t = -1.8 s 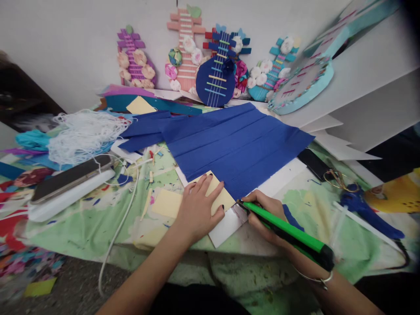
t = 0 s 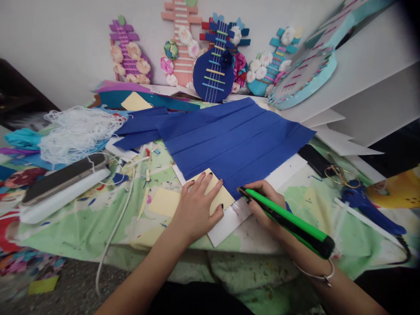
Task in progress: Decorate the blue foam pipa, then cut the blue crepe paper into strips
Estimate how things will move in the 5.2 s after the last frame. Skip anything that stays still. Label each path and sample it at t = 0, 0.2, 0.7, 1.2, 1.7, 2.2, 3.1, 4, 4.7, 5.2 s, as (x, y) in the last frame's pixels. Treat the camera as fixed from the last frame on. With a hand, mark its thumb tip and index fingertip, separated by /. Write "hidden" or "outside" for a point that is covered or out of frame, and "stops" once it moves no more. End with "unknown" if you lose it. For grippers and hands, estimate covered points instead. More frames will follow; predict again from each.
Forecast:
green utility knife: (286, 220) (286, 220) (286, 218) (285, 217) (285, 217) (288, 214) (219, 178) (219, 175) (228, 159) (232, 156)
right hand: (251, 202)/(247, 191) (250, 201)/(246, 191) (250, 199)/(246, 187) (250, 199)/(246, 187) (249, 199)/(245, 187) (249, 195)/(248, 184) (207, 176)/(195, 170) (200, 175)/(199, 167) (210, 159)/(208, 154) (213, 154)/(212, 149)

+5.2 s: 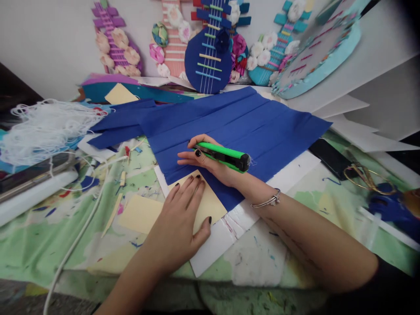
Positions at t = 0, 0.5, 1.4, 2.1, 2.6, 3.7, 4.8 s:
green utility knife: (222, 154) (222, 154) (221, 155) (224, 144) (214, 151) (215, 147) (209, 153)
left hand: (206, 215)/(206, 182) (207, 215)/(206, 183) (208, 216)/(206, 183) (208, 216)/(206, 183) (212, 218)/(206, 183) (211, 218)/(206, 183) (192, 201)/(201, 190)
right hand: (194, 152)/(196, 146) (193, 152)/(196, 145) (193, 152)/(194, 145) (201, 140)/(190, 131) (189, 153)/(189, 152) (195, 147)/(195, 144) (189, 157)/(182, 144)

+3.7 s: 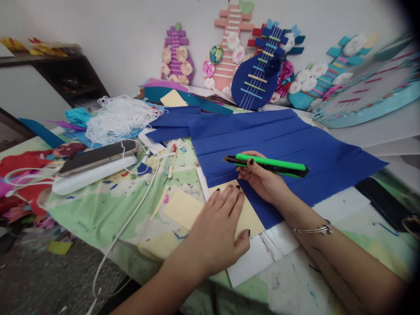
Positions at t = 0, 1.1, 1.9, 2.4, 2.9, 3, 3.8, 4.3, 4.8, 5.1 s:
green utility knife: (267, 164) (260, 168) (262, 167) (262, 165) (263, 165) (265, 166) (274, 161) (251, 168) stops
left hand: (249, 231)/(246, 195) (231, 210)/(240, 201) (250, 244)/(245, 195) (248, 243)/(243, 195) (247, 235)/(246, 195) stops
right hand: (247, 160)/(244, 156) (242, 168)/(232, 154) (249, 162)/(235, 155) (249, 161)/(236, 154) (245, 163)/(238, 162) (247, 162)/(237, 160) (245, 162)/(235, 155) (239, 168)/(233, 170) (236, 171)/(230, 173) (236, 172)/(229, 174)

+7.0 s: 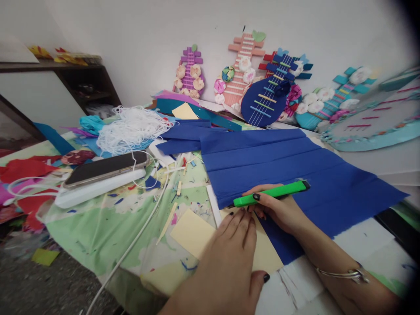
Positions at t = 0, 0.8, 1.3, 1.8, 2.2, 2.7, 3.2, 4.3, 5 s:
green utility knife: (268, 194) (272, 193) (271, 192) (270, 193) (270, 192) (272, 192) (273, 192) (277, 190) (278, 189)
right hand: (252, 195)/(245, 197) (256, 194)/(249, 195) (257, 191)/(248, 194) (255, 193)/(248, 195) (256, 193)/(248, 194) (256, 194)/(248, 195) (258, 193)/(251, 194) (262, 191)/(255, 192) (264, 190)/(256, 191)

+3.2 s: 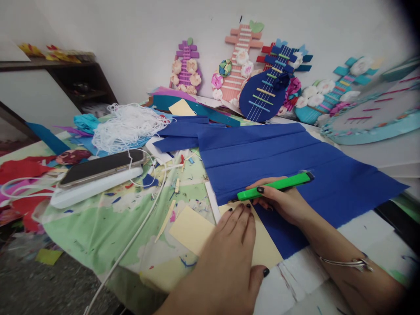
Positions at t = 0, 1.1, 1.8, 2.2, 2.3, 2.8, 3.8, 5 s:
green utility knife: (272, 186) (276, 184) (278, 184) (279, 184) (279, 183) (282, 183) (284, 182) (286, 182)
right hand: (257, 188)/(250, 189) (261, 186)/(254, 187) (263, 185)/(256, 187) (264, 185)/(258, 186) (264, 185)/(258, 186) (266, 185)/(261, 186) (269, 183)/(263, 184) (272, 182)/(268, 185)

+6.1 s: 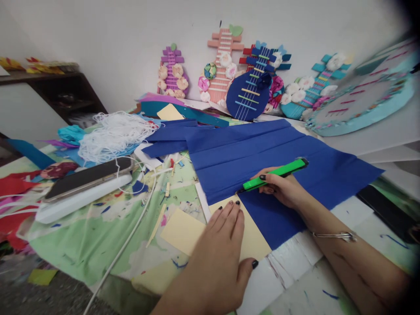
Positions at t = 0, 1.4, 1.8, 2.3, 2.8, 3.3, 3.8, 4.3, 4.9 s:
green utility knife: (272, 175) (318, 157) (354, 149) (313, 219) (306, 233) (305, 234) (308, 233) (311, 235) (307, 227)
pale yellow card template: (240, 231) (181, 241) (176, 238) stops
large blue crepe paper sheet: (273, 164) (273, 164) (269, 181) (268, 169) stops
left hand: (250, 259)/(246, 214) (187, 262)/(193, 220) (257, 272)/(254, 245) (251, 242)/(257, 239) (263, 244)/(267, 244) (259, 244)/(266, 246) (263, 245)/(267, 245) (258, 241)/(260, 228) (239, 228)/(253, 222)
right hand: (260, 177)/(257, 181) (297, 148)/(285, 138) (327, 140)/(305, 122) (290, 242)/(295, 224) (286, 252)/(288, 241) (285, 247)/(286, 242) (285, 236)/(286, 238) (288, 236)/(287, 236) (274, 250)/(288, 233)

